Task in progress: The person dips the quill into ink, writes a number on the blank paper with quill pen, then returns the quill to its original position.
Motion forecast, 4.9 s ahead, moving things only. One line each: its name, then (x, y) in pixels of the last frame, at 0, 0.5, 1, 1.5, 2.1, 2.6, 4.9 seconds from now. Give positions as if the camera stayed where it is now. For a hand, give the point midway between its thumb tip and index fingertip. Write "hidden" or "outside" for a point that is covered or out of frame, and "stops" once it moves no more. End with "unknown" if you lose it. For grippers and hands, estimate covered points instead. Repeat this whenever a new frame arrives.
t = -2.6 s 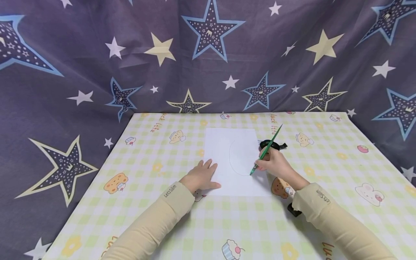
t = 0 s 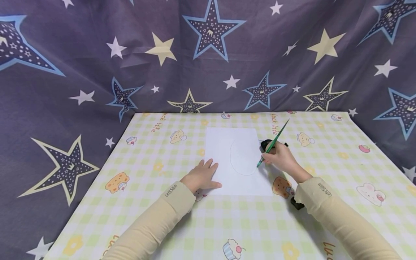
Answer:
green quill pen: (273, 143) (273, 142) (273, 140) (272, 139) (272, 137) (271, 136) (261, 133)
right hand: (258, 153) (258, 151) (258, 150) (258, 149) (258, 146) (257, 145) (249, 141)

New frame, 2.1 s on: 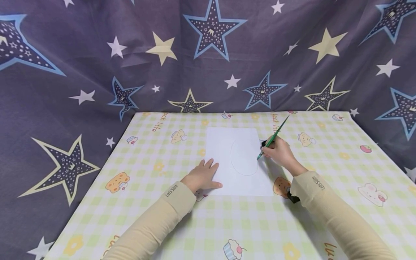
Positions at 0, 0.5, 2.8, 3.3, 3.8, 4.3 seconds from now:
green quill pen: (273, 137) (272, 136) (262, 133) (260, 133) (257, 133) (255, 132)
right hand: (259, 146) (258, 145) (250, 141) (248, 141) (246, 140) (244, 140)

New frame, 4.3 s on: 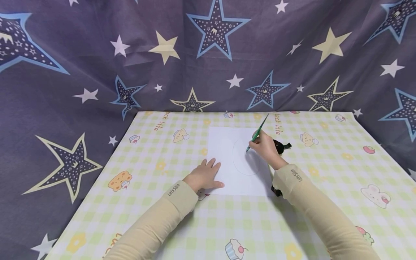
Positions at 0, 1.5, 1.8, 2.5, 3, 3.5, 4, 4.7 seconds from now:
green quill pen: (257, 132) (251, 133) (250, 134) (247, 131) (246, 132) (244, 133) stops
right hand: (246, 140) (241, 141) (240, 141) (236, 142) (234, 143) (233, 144) stops

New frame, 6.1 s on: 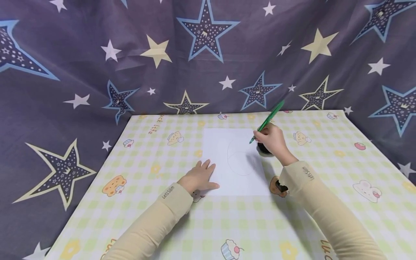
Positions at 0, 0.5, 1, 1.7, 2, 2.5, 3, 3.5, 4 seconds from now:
green quill pen: (267, 121) (280, 120) (290, 120) (295, 130) (287, 134) (289, 150) (289, 160) (288, 165) (288, 165)
right hand: (250, 131) (261, 130) (271, 132) (277, 133) (283, 131) (279, 137) (277, 151) (276, 155) (276, 155)

